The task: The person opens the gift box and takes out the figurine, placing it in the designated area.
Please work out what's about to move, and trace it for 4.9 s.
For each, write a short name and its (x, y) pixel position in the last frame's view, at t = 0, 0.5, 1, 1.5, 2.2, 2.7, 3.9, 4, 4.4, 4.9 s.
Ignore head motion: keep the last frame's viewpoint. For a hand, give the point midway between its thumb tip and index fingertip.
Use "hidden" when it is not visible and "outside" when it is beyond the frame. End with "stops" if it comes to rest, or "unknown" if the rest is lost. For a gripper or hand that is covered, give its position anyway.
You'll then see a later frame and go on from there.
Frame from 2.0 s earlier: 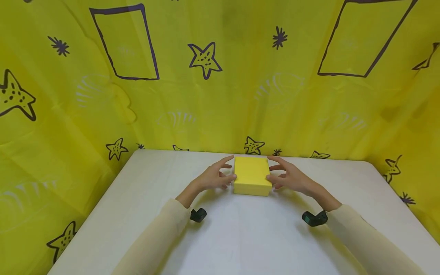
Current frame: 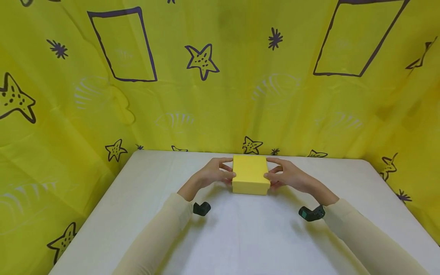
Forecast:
yellow box lid: (250, 170) (251, 164) (251, 160) (246, 151) (243, 146) (243, 148) (241, 155) (240, 156) (235, 158) (225, 158)
left hand: (238, 168) (238, 162) (237, 157) (234, 148) (229, 139) (229, 140) (223, 158) (223, 159) (218, 158) (208, 159)
right hand: (270, 168) (271, 163) (270, 157) (267, 148) (264, 141) (264, 140) (263, 157) (262, 158) (258, 160) (246, 161)

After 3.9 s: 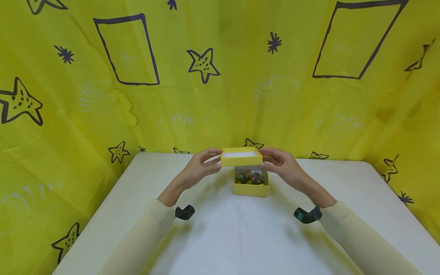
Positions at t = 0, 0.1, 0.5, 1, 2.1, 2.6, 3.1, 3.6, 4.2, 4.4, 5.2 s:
yellow box lid: (241, 157) (241, 157) (235, 159) (225, 160) (192, 169) (183, 172) (179, 177) stops
left hand: (224, 160) (224, 160) (219, 159) (209, 160) (177, 170) (167, 174) (164, 178) (163, 178) (164, 180) stops
right hand: (263, 159) (262, 160) (259, 162) (246, 162) (212, 173) (201, 176) (196, 179) (194, 180) stops

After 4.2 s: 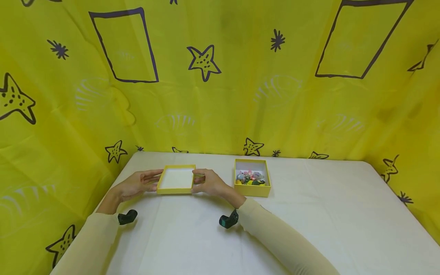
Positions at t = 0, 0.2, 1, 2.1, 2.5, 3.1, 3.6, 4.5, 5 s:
left hand: (162, 180) (163, 181) (163, 182) (163, 172) (162, 169) (165, 164) (174, 163) (190, 164) (198, 166)
right hand: (194, 182) (194, 183) (194, 184) (194, 177) (194, 174) (200, 169) (217, 166) (241, 167) (251, 168)

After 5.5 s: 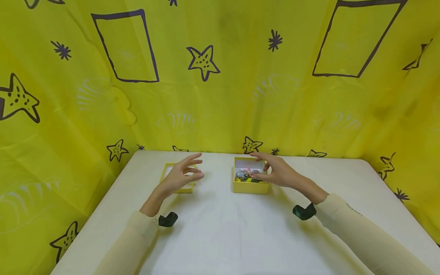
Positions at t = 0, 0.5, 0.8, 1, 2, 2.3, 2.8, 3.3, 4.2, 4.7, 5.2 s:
left hand: (206, 165) (214, 166) (220, 167) (224, 169) (238, 171) stops
right hand: (256, 167) (256, 166) (255, 167) (255, 168) (254, 171) (253, 171) (254, 173) (254, 175) (255, 176) (254, 175) (256, 171)

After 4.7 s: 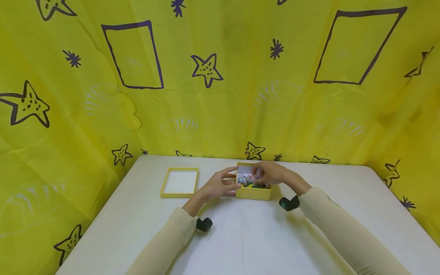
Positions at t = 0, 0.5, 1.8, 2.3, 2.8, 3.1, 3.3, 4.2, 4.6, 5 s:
small gray figurine: (259, 173) (259, 171) (256, 167) (258, 168) (265, 168) (273, 168) (277, 170) (285, 180) (284, 184) (284, 185)
right hand: (257, 180) (258, 177) (254, 173) (257, 172) (264, 172) (273, 173) (277, 174) (286, 185) (285, 187) (284, 188)

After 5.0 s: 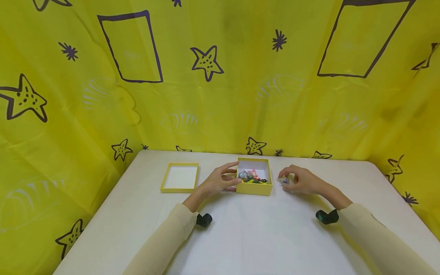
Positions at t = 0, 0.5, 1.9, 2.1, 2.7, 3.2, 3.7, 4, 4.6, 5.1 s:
right hand: (285, 184) (285, 184) (284, 185) (285, 185) (288, 182) (290, 177) (287, 168) (284, 164) (275, 162) (267, 164)

